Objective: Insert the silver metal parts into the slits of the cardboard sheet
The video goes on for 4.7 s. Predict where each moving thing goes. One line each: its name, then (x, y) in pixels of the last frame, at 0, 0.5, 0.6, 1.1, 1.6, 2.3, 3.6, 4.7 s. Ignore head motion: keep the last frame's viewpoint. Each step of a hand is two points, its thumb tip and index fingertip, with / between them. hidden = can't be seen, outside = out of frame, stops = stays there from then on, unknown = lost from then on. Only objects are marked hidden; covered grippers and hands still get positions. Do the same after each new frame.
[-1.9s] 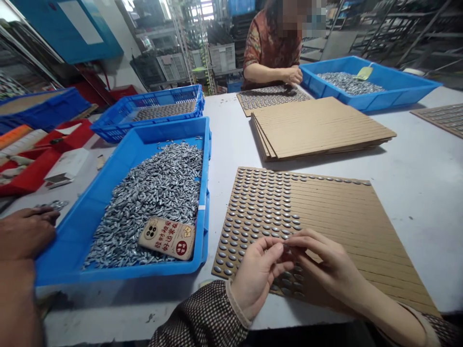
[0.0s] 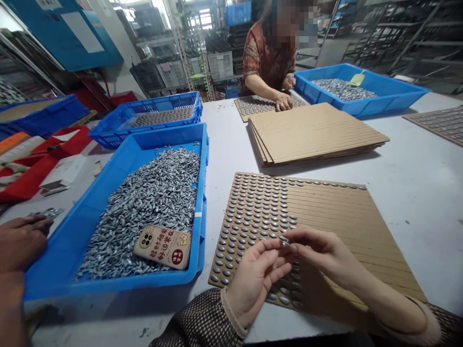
silver oval metal part: (284, 240) (290, 247) (286, 248) (293, 241) (293, 216) (293, 216) (293, 216) hidden
left hand: (278, 250)/(282, 244) (282, 252)/(283, 250) (281, 248)/(284, 252) (282, 251)/(279, 249) (274, 246)/(275, 244) (252, 232)/(275, 232) (280, 250)/(278, 248) (230, 277)/(237, 266)
right hand: (292, 248)/(283, 240) (296, 246)/(289, 243) (296, 250)/(290, 250) (304, 244)/(294, 245) (298, 214)/(290, 215) (274, 263)/(264, 260) (300, 208)/(298, 209) (253, 211)/(244, 201)

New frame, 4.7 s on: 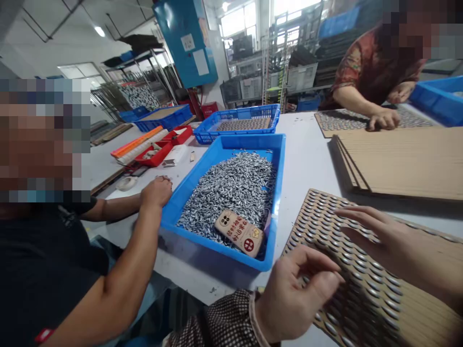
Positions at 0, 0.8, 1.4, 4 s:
phone in beige case with red characters: (239, 232) (239, 232) (236, 234) (258, 261)
handful of silver metal parts: hidden hidden (240, 191) (283, 149)
left hand: (339, 276)/(339, 272) (240, 247)/(251, 243) (234, 236)/(238, 221) (260, 247)/(259, 236)
right hand: (348, 228)/(337, 214) (228, 202)/(234, 186) (237, 189)/(241, 189) (280, 142)/(276, 153)

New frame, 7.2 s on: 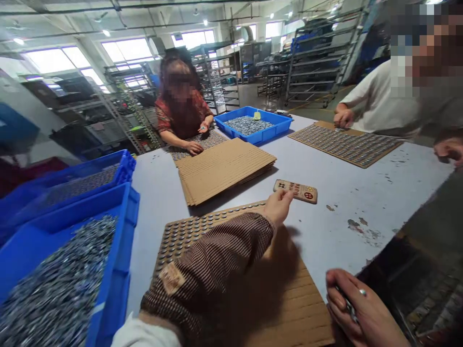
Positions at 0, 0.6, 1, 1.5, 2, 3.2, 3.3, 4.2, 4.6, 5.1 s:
handful of silver metal parts: (352, 308) (283, 314) (239, 317) (187, 321) (200, 327) (193, 309) (192, 306) (192, 308) (190, 307) (190, 304)
left hand: (299, 196)/(296, 194) (194, 328)/(205, 330) (186, 323)/(187, 333) (193, 291)/(193, 293) (197, 295)/(201, 294) (191, 284)/(205, 277) (189, 283)/(203, 275) (191, 284)/(202, 276) (191, 282)/(201, 279) (188, 278)/(201, 268)
right hand: (333, 271)/(326, 284) outside outside (190, 287)/(179, 293) (207, 305)/(200, 304) (224, 244)/(218, 247) (224, 244)/(217, 247) (220, 241)/(218, 242) (225, 241)/(218, 244) (205, 276)/(194, 273)

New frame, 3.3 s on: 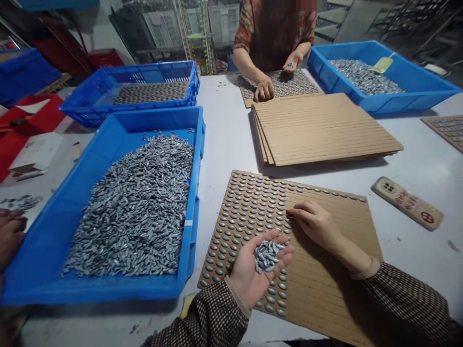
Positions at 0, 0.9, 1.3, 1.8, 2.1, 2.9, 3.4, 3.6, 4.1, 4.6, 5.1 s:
silver oval metal part: hidden hidden hidden hidden (273, 239) (290, 201) (289, 202) (288, 202) (290, 202) (289, 200) hidden
silver oval metal part: hidden hidden hidden hidden hidden hidden hidden hidden hidden (270, 237) (291, 196)
right hand: (297, 213)/(287, 213) (299, 211)/(294, 210) (296, 211)/(285, 209) (286, 238)/(274, 229) (282, 246)/(273, 244) (295, 202)/(293, 201) (291, 201)/(291, 204) (291, 200)/(290, 204) (289, 199)/(292, 203) (280, 247)/(269, 245) (298, 197)/(293, 200)

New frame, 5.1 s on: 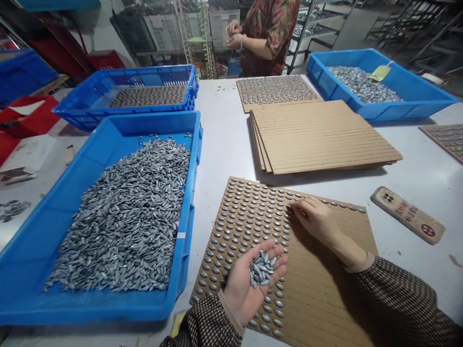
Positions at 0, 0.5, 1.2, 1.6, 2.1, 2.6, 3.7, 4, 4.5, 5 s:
handful of silver metal parts: (262, 269) (263, 269) (260, 268) (262, 269) (264, 271) (264, 270) (263, 269) (265, 271) (265, 278) (265, 276)
silver oval metal part: hidden hidden hidden (268, 255) (290, 207) (288, 202) (289, 201) (289, 201) hidden hidden
silver oval metal part: hidden hidden hidden hidden hidden hidden hidden (272, 256) (308, 202) (297, 201)
left hand: (263, 245)/(272, 243) (263, 246)/(273, 244) (260, 242)/(269, 238) (264, 246)/(272, 238) (264, 246)/(275, 243) (266, 246)/(275, 243) (259, 242)/(272, 241) (265, 246)/(276, 245) (271, 254)/(277, 254) (270, 257)/(274, 253)
right hand: (297, 207)/(292, 210) (296, 209)/(288, 210) (276, 259)/(261, 251) (275, 256)/(268, 258) (297, 207)/(295, 205) (292, 201)/(290, 203) (279, 255)/(266, 243) (279, 259)/(272, 261) (312, 208)/(306, 204) (302, 204)/(297, 205)

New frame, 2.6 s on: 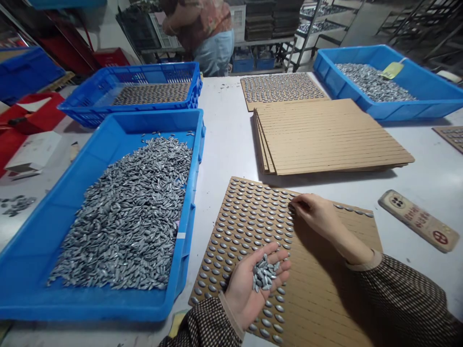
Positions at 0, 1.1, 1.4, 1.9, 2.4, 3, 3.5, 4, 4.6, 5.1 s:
handful of silver metal parts: (265, 274) (263, 273) (266, 275) (266, 281) (265, 279) (266, 286) (262, 276) (265, 280) (272, 285) (267, 280)
silver oval metal part: hidden hidden (273, 261) (311, 205) (300, 203) (301, 203) (302, 206) (302, 206) hidden hidden
silver oval metal part: hidden hidden hidden hidden hidden hidden (281, 261) (305, 232) (301, 210) (303, 211)
left hand: (267, 249)/(276, 246) (260, 244)/(273, 243) (266, 249)/(278, 248) (272, 258)/(278, 257) (271, 260)/(276, 256) (280, 265)/(281, 261) (279, 263)/(274, 260) (268, 257)/(276, 259) (280, 261)/(281, 270) (277, 258)/(272, 267)
right hand: (295, 203)/(293, 205) (281, 259)/(267, 246) (280, 263)/(273, 265) (316, 211)/(310, 207) (305, 206)/(300, 207) (302, 207)/(299, 209) (291, 261)/(283, 252) (307, 238)/(301, 232) (306, 213)/(299, 213) (299, 249)/(290, 240)

